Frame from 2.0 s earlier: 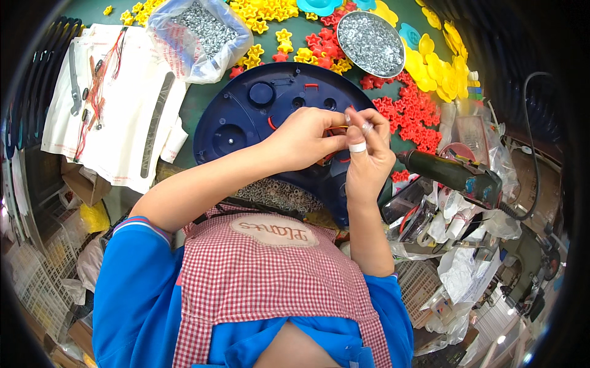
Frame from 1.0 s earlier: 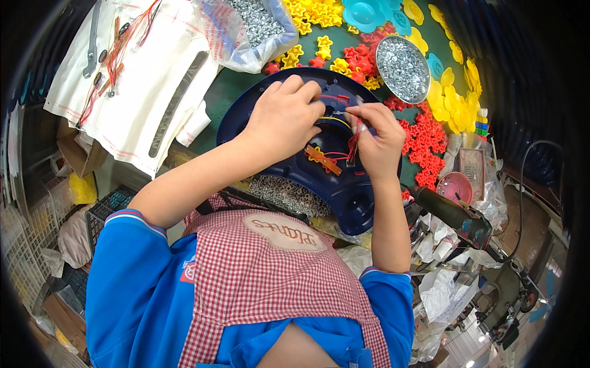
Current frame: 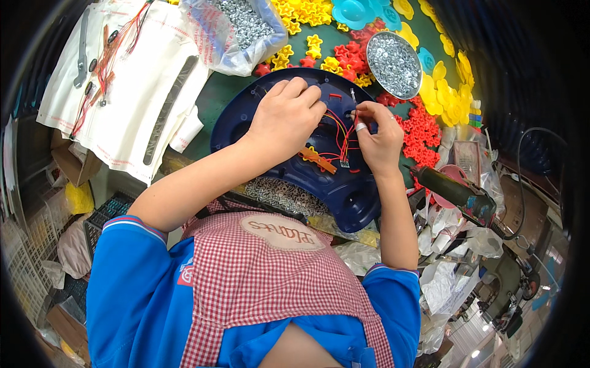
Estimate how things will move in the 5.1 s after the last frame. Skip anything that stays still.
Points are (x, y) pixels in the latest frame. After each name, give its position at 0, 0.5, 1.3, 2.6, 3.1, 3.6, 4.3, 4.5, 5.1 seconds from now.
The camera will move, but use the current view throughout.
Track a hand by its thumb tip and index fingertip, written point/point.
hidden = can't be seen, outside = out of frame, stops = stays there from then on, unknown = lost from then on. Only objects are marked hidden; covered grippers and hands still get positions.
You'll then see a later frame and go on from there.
yellow plastic flower disc: hidden hidden hidden (431, 91) (428, 91) (358, 176) (358, 176) (358, 176) hidden
turquoise plastic flower disc: hidden hidden hidden hidden hidden outside (245, 132) (251, 142) (251, 142)
navy blue plastic toy tray: hidden hidden hidden outside outside outside outside outside (337, 108)
right hand: (359, 118)/(358, 106) (362, 116)/(356, 103) (360, 142)/(362, 135) (426, 94)/(432, 86) (427, 97)/(435, 93) (369, 144)/(374, 134) outside (325, 88)/(336, 79) (376, 184)/(399, 154)

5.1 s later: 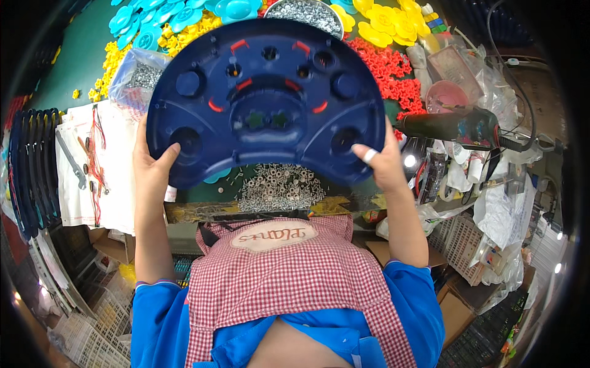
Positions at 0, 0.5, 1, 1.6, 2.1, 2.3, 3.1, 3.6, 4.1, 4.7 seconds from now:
navy blue plastic toy tray: (267, 99) (272, 110) (271, 128) (269, 131) (270, 130) (272, 127) stops
left hand: (177, 142)/(160, 112) (195, 142)/(179, 115) (195, 152)/(187, 134) (193, 152)/(187, 139) (193, 140)/(177, 125) (206, 72)/(205, 65) (272, 152)/(270, 140) (284, 187)/(284, 185) (274, 141)/(271, 133) (269, 135)/(267, 133)
right hand: (357, 145)/(370, 103) (350, 142)/(363, 112) (358, 149)/(373, 121) (357, 152)/(369, 123) (362, 150)/(380, 121) (361, 127)/(371, 106) (305, 143)/(296, 130) (295, 149)/(299, 139) (297, 158)/(298, 145) (305, 198)/(301, 192)

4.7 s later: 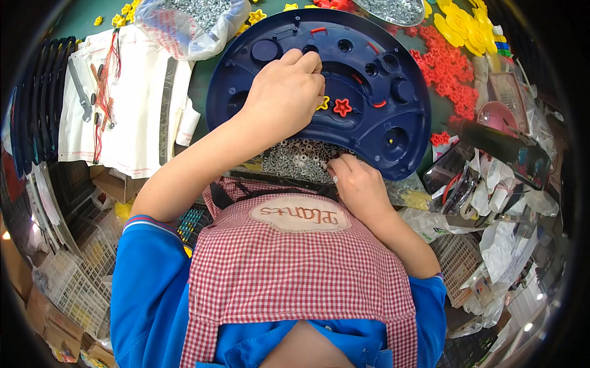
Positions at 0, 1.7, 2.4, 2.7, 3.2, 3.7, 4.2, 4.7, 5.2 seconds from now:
wire harness with orange circuit board: (104, 94) hidden hidden (155, 50) (249, 109) (287, 98) (289, 99) (287, 89) (287, 92)
dark electric screwdriver: (505, 149) (505, 149) (505, 149) (505, 149) (494, 204) (415, 203) (435, 202) (460, 174) (457, 174)
right hand: (335, 173)/(333, 165) (356, 112)/(361, 108) (359, 107)/(362, 104) (496, 150)/(518, 147) (480, 226)/(507, 148) (409, 232)/(439, 127) (454, 258)/(481, 129) (471, 231)/(489, 101) (475, 252)/(498, 104)

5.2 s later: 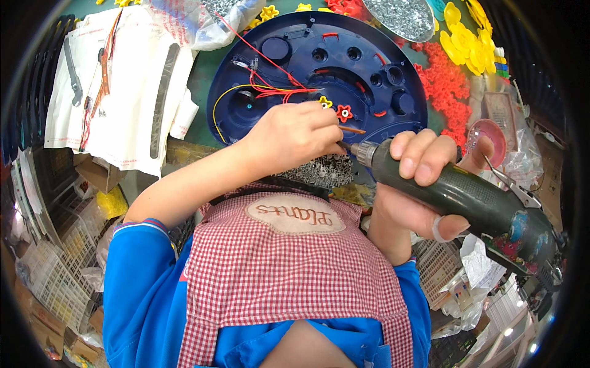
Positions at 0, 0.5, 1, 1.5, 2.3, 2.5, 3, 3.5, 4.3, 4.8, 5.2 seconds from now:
wire harness with orange circuit board: (290, 93) (285, 89) (287, 89) (279, 92) (293, 86) (332, 110) (331, 109) (331, 109) (302, 88) stops
dark electric screwdriver: (461, 195) (475, 181) (460, 165) (442, 159) (455, 160) (448, 155) (431, 138) (429, 135) (439, 175) (409, 119) (376, 107)
left hand: (330, 151)/(330, 137) (341, 115)/(348, 108) (348, 120)/(348, 111) (343, 120)/(352, 106) (332, 138)/(335, 125) (317, 114)/(323, 99) (313, 108)/(316, 95) (312, 109)/(318, 95) (332, 157)/(327, 145) (315, 151)/(318, 109) (319, 150)/(315, 114)
right hand: (465, 259)/(496, 131) (472, 221)/(498, 133) (439, 195)/(465, 105) (425, 203)/(447, 97) (469, 239)/(491, 110) (448, 225)/(479, 99) (430, 201)/(458, 81) (414, 164)/(441, 56) (463, 263)/(495, 123) (438, 204)/(457, 56) (361, 160)/(393, 40)

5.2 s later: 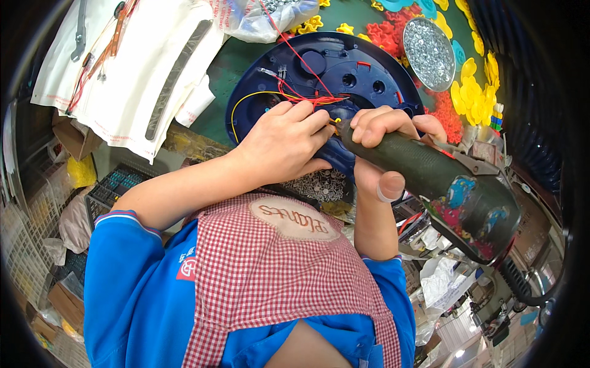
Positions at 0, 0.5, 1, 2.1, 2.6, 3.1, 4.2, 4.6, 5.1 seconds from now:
wire harness with orange circuit board: (318, 102) (308, 99) (308, 99) (308, 99) (308, 99) (308, 99) (314, 102) (308, 98) (302, 93)
dark electric screwdriver: (429, 175) (457, 180) (451, 165) (424, 163) (363, 144) (380, 139) (441, 201) (443, 240) (436, 236)
left hand: (320, 165)/(326, 131) (280, 23)/(271, 11) (283, 26)/(273, 18) (292, 113)/(292, 79) outside (276, 73)/(275, 62) (270, 107)/(267, 99) (262, 105)/(266, 102) (254, 110)/(271, 101)
right hand: (386, 197)/(430, 98) (450, 230)/(486, 112) (446, 236)/(486, 93) (440, 242)/(472, 85) (332, 189)/(369, 54) (379, 211)/(407, 45) (439, 258)/(483, 140) (431, 260)/(465, 206) (420, 246)/(452, 203)

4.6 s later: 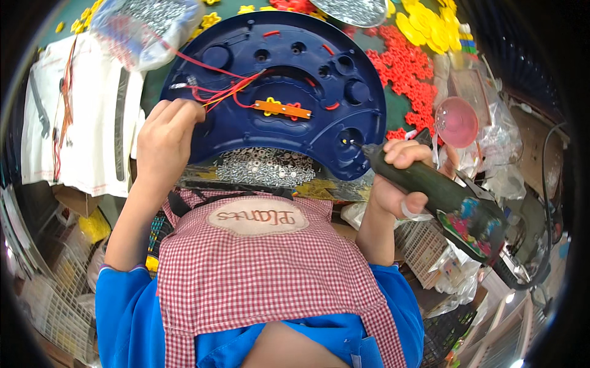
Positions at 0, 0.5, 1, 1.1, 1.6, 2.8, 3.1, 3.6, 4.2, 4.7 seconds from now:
wire harness with orange circuit board: (238, 92) (236, 89) (305, 110) (268, 132) (278, 136) (296, 109) (303, 117) (312, 125) stops
dark electric screwdriver: (435, 195) (428, 192) (438, 192) (433, 190) (426, 192) (467, 168) (482, 65) (486, 76) (475, 139) (472, 146)
left hand: (193, 116)/(194, 113) (193, 123)/(202, 109) (315, 97)/(325, 86) (339, 95)/(348, 87) (335, 94)/(346, 87) (336, 76)/(339, 67) (337, 88)/(341, 74) (355, 32)/(353, 22) (328, 103)/(330, 89) (334, 98)/(337, 84)
right hand: (422, 224)/(455, 146) (409, 209)/(437, 146) (421, 211)/(451, 142) (416, 210)/(447, 144) (403, 211)/(437, 145) (465, 213)/(485, 112) (475, 53)/(478, 23) (498, 89)/(492, 35) (477, 202)/(495, 87) (477, 206)/(496, 104)

